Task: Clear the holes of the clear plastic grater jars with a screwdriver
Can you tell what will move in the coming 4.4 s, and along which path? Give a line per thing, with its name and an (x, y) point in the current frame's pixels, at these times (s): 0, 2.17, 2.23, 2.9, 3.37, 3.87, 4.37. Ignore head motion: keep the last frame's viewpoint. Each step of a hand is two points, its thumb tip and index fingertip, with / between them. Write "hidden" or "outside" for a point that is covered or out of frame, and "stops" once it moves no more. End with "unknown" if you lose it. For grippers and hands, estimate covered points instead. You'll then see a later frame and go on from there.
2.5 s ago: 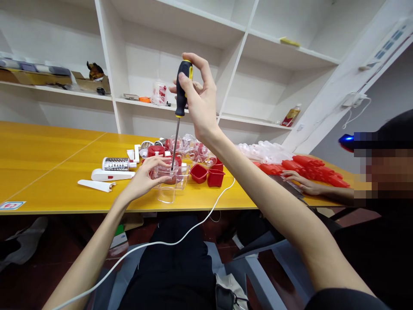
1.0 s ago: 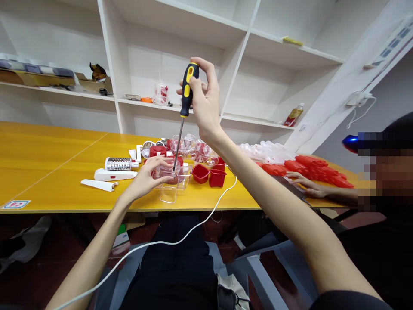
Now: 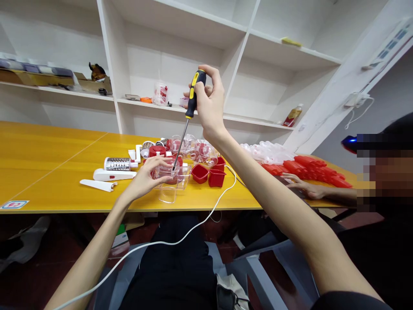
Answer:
black and yellow screwdriver: (192, 107) (194, 108) (194, 107) (202, 91) (197, 105) (193, 106) (185, 105)
left hand: (172, 177)/(170, 170) (172, 178)/(170, 170) (172, 178)/(170, 170) (174, 177)/(171, 171) (172, 178)/(168, 157) stops

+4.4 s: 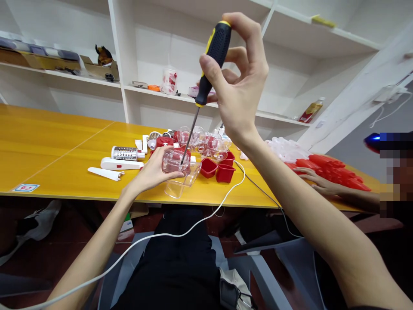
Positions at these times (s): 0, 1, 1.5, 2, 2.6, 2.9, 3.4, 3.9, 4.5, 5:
black and yellow screwdriver: (205, 87) (192, 86) (193, 91) (184, 92) (193, 93) (193, 93) (195, 91) (197, 92) (198, 93) (192, 90)
left hand: (183, 173)/(176, 148) (186, 176)/(177, 154) stops
right hand: (207, 57)/(224, 26) (198, 55)/(209, 20) (194, 59)/(208, 33) (179, 67)/(188, 41) (192, 63)/(201, 43) (195, 60)/(202, 43) (192, 60)/(205, 45) (193, 60)/(206, 44) (196, 62)/(210, 47) (195, 52)/(202, 39)

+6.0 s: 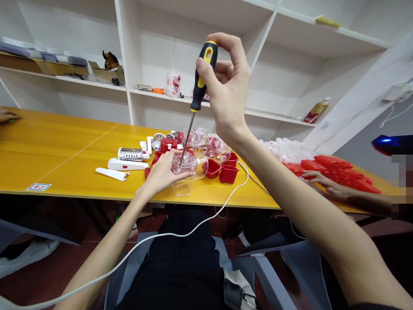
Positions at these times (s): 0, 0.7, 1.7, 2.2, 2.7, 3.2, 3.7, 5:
right hand: (199, 62)/(211, 45) (199, 62)/(209, 44) (190, 73)/(205, 44) (194, 67)/(206, 45) (204, 69)/(206, 42) (202, 70)/(205, 40) (196, 66)/(205, 40) (197, 61)/(209, 41)

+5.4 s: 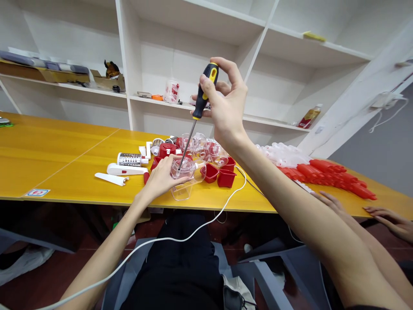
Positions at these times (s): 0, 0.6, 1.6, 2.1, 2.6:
black and yellow screwdriver: (200, 105) (211, 93) (299, 157) (331, 167) (316, 165)
left hand: (190, 178)/(181, 161) (191, 178)/(181, 158) (191, 166)/(191, 166) (219, 164)/(214, 164) (210, 164)/(211, 165)
right hand: (200, 77)/(211, 64) (216, 63)/(227, 47) (335, 153)/(355, 159) (368, 175)/(380, 183) (351, 171)/(355, 177)

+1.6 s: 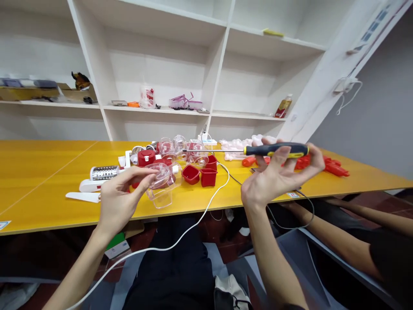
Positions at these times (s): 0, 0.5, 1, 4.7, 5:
black and yellow screwdriver: (257, 151) (292, 155) (281, 154) (236, 162) (238, 157)
left hand: (154, 175)/(155, 174) (195, 166)/(190, 166) (190, 166)/(190, 167) (141, 184)/(142, 171) (133, 184)/(138, 161)
right hand: (284, 144)/(303, 146) (322, 159)/(334, 164) (310, 156)/(316, 161) (246, 152)/(252, 151) (252, 150)/(255, 150)

